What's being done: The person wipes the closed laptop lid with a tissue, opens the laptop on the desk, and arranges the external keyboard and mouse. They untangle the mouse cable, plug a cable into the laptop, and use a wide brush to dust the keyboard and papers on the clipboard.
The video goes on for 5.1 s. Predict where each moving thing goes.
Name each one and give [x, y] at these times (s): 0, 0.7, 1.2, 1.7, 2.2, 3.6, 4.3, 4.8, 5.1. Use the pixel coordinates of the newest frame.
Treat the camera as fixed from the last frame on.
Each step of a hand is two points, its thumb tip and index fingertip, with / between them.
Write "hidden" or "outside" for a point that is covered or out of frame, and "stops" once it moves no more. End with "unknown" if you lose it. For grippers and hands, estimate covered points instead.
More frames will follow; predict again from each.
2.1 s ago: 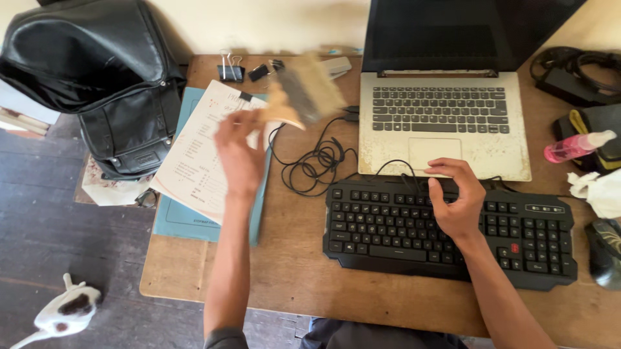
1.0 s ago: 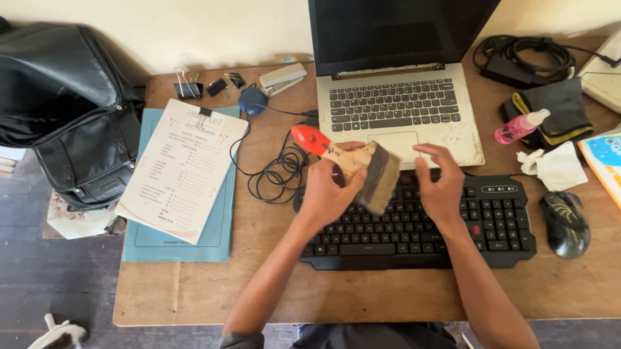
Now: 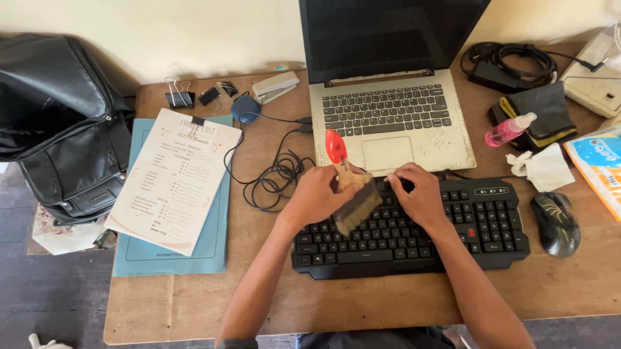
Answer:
wide paintbrush with red-tipped wooden handle: [348, 184] [343, 187] [349, 184] [355, 187] [341, 179] [353, 188] [348, 185] [331, 180] [341, 190]
left hand: [359, 187]/[343, 184] [344, 195]/[345, 184] [358, 188]/[336, 189] [363, 193]/[351, 186] [350, 184]/[347, 172] [363, 194]/[344, 199] [359, 189]/[353, 178] [341, 187]/[347, 176] [345, 197]/[348, 188]

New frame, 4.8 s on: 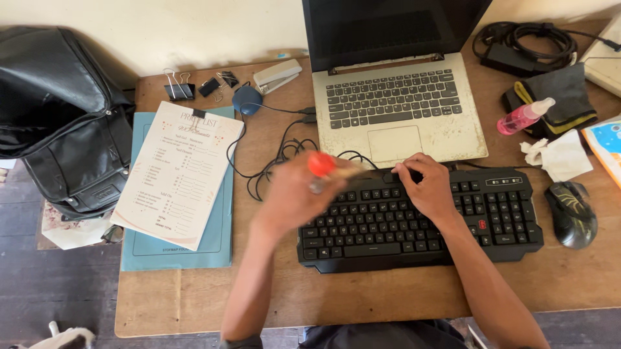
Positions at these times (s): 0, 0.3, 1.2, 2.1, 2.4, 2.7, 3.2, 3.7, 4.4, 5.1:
wide paintbrush with red-tipped wooden handle: [332, 174] [344, 184] [340, 175] [352, 182] [358, 187] [347, 175] [351, 176] [348, 194] [342, 198] [335, 192]
left hand: [343, 181]/[349, 170] [347, 192]/[351, 181] [350, 183]/[349, 170] [363, 187]/[350, 181] [365, 196]/[371, 182] [358, 183]/[360, 168] [360, 183]/[362, 169] [360, 201]/[363, 191] [355, 206]/[335, 199] [350, 198]/[339, 193]

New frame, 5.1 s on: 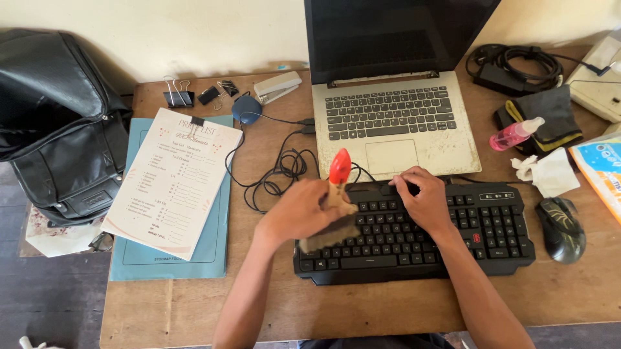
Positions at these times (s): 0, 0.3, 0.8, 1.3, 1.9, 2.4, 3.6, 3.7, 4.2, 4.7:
wide paintbrush with red-tipped wooden handle: [335, 205] [365, 205] [351, 214] [344, 189] [342, 188] [359, 211] [257, 174] [212, 184] [148, 213] [160, 226]
clipped price list papers: [173, 182] [173, 182] [173, 182] [173, 182] [173, 182] [173, 182] [173, 182] [173, 182] [162, 189] [165, 188]
left hand: [349, 210]/[338, 206] [374, 213]/[378, 200] [359, 230]/[366, 223] [354, 199]/[337, 195] [352, 194]/[337, 195] [368, 221]/[362, 212] [259, 173]/[267, 168] [209, 160]/[214, 165] [139, 199]/[121, 188] [148, 211]/[117, 204]
right hand: [397, 177]/[394, 180] [397, 178]/[394, 180] [396, 178]/[393, 180] [397, 178]/[394, 180] [396, 178]/[394, 181] [397, 179]/[394, 180] [340, 189]/[334, 183] [309, 189]/[302, 183] [206, 217]/[198, 180] [212, 214]/[200, 170]

